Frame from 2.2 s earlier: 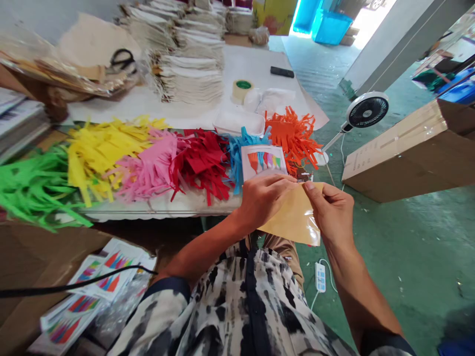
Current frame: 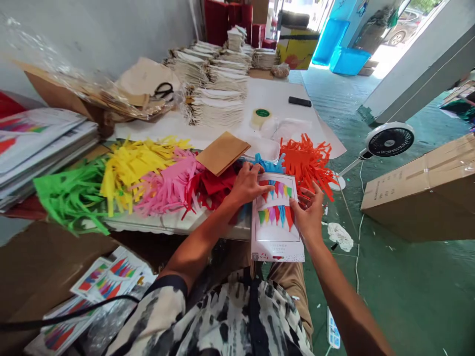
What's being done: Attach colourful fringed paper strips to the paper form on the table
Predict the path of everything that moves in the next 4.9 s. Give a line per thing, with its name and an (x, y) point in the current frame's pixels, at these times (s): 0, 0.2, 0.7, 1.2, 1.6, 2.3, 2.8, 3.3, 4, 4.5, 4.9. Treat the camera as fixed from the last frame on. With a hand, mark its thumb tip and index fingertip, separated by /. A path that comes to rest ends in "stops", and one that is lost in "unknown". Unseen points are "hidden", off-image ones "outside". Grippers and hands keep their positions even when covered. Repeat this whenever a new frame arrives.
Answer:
printed tassel garland package: (277, 216) (278, 216) (316, 251) (316, 291) (304, 299) (289, 286) (279, 287) (280, 280) (285, 271) hidden outside
left hand: (274, 189)/(263, 174) (279, 188)/(267, 171) (302, 229)/(320, 210) (307, 239)/(325, 229) (303, 247)/(308, 232) (308, 236)/(315, 226) (305, 235)/(313, 227) (307, 236)/(312, 231) (315, 253)/(290, 230) outside/(473, 335) (430, 231)/(425, 247)
right hand: (290, 199)/(311, 183) (296, 201)/(322, 182) (333, 233)/(441, 202) (332, 247)/(440, 236) (325, 246)/(409, 241) (315, 243)/(321, 243) (315, 234)/(318, 236) (312, 229)/(320, 228) (317, 242)/(316, 234) outside/(449, 331) outside

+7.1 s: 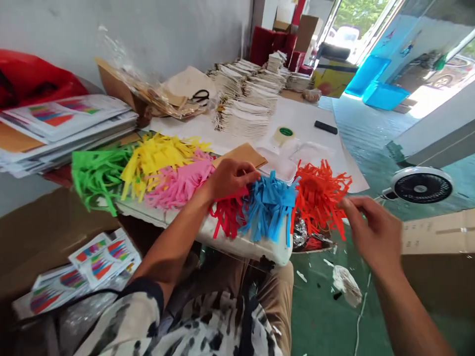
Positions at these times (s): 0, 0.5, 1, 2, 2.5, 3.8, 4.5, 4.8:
orange fringed paper sheet: hidden (314, 185) (318, 185) (336, 224) (364, 288) (275, 253) (279, 253) (268, 247)
left hand: (261, 177)/(258, 183) (301, 192)/(296, 196) (301, 177)/(300, 177) (350, 166)/(359, 162) (401, 299)/(371, 274) (272, 201)/(284, 199) (284, 243)/(289, 222) (263, 232)/(261, 225)
right hand: (341, 210)/(334, 210) (313, 180)/(319, 179) (325, 177)/(321, 180) unknown

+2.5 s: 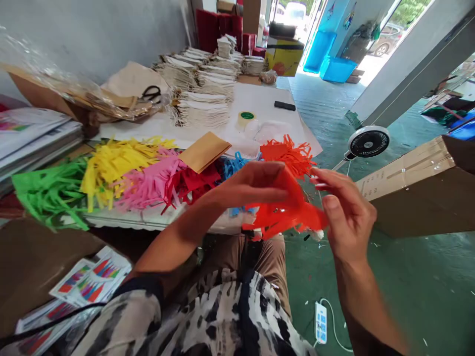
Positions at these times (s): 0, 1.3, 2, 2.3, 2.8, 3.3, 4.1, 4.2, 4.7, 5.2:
orange fringed paper sheet: (286, 206) (248, 219) (249, 215) (242, 216) (244, 225) (244, 225) (243, 222) stops
left hand: (299, 200)/(291, 197) (236, 176)/(247, 172) (248, 205)/(253, 189) (235, 205)/(234, 200) (242, 240)/(253, 224) (235, 234)/(247, 219) (237, 232)/(243, 226) (235, 231)/(239, 227) (236, 215)/(231, 220) (237, 212)/(232, 214)
right hand: (321, 198)/(312, 172) (257, 206)/(257, 205) (258, 205)/(258, 187) (260, 214)/(261, 195) (264, 227)/(261, 207) (272, 236)/(268, 213) (260, 237)/(252, 228) (260, 231)/(256, 229) (259, 218)/(266, 224) (258, 216)/(265, 223)

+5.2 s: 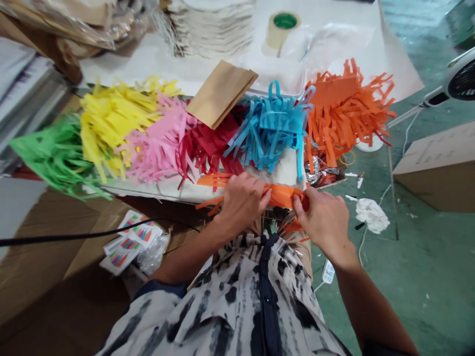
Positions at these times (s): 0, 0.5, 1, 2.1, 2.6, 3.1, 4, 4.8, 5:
orange fringed paper sheet: (276, 196) (285, 199) (277, 198) (271, 202) (274, 206) (272, 204) (270, 206) (277, 203) (278, 203)
left hand: (268, 189)/(261, 190) (277, 205)/(289, 202) (251, 206)/(266, 208) (272, 226)/(284, 217) (273, 210)/(271, 209) (262, 199)/(256, 199) (240, 201)/(248, 206) (277, 206)/(272, 205) (273, 202)/(269, 202)
right hand: (297, 196)/(304, 202) (328, 206)/(322, 189) (304, 222)/(299, 213) (289, 229)/(281, 212) (292, 218)/(293, 213) (294, 206)/(302, 216) (294, 220)/(292, 214) (298, 208)/(300, 208) (300, 203)/(305, 208)

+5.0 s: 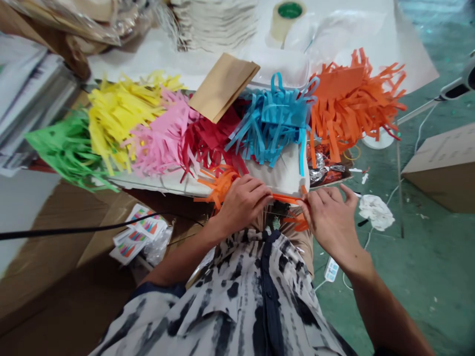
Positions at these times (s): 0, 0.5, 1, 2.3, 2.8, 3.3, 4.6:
orange fringed paper sheet: (278, 198) (279, 197) (273, 196) (281, 197) (283, 197) (287, 193) (259, 178)
left hand: (273, 197)/(269, 197) (271, 193)/(272, 188) (242, 193)/(249, 196) (278, 192)/(278, 187) (265, 199)/(275, 196) (286, 195)/(284, 194) (271, 133)/(269, 144)
right hand: (301, 198)/(306, 204) (301, 199)/(305, 199) (311, 215)/(303, 206) (300, 199)/(303, 196) (303, 210)/(297, 203) (298, 194)/(290, 189) (273, 109)/(266, 115)

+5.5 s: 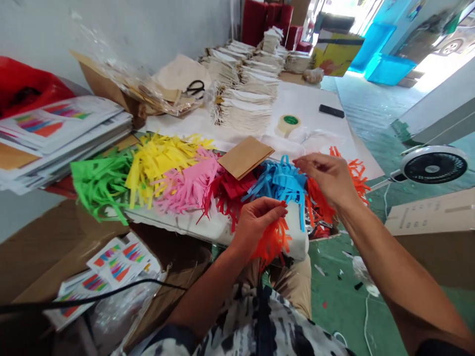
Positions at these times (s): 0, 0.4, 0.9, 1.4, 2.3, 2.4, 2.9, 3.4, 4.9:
orange fringed paper sheet: (273, 237) (298, 254) (316, 267) (312, 263) (315, 262) (314, 266) (313, 263) stops
left hand: (289, 209)/(285, 207) (317, 240)/(311, 236) (343, 263)/(332, 254) (343, 264)/(343, 257) (349, 262)/(344, 260) (350, 264)/(347, 264) (349, 266)/(347, 263) (343, 263)/(345, 257) (345, 267)/(340, 263)
right hand: (297, 163)/(293, 162) (319, 232)/(311, 226) (337, 249)/(335, 243) (348, 254)/(342, 248) (348, 257)/(345, 254) (349, 258)/(344, 253) (349, 257)/(347, 250) (345, 256)/(344, 252) (346, 261)/(343, 263)

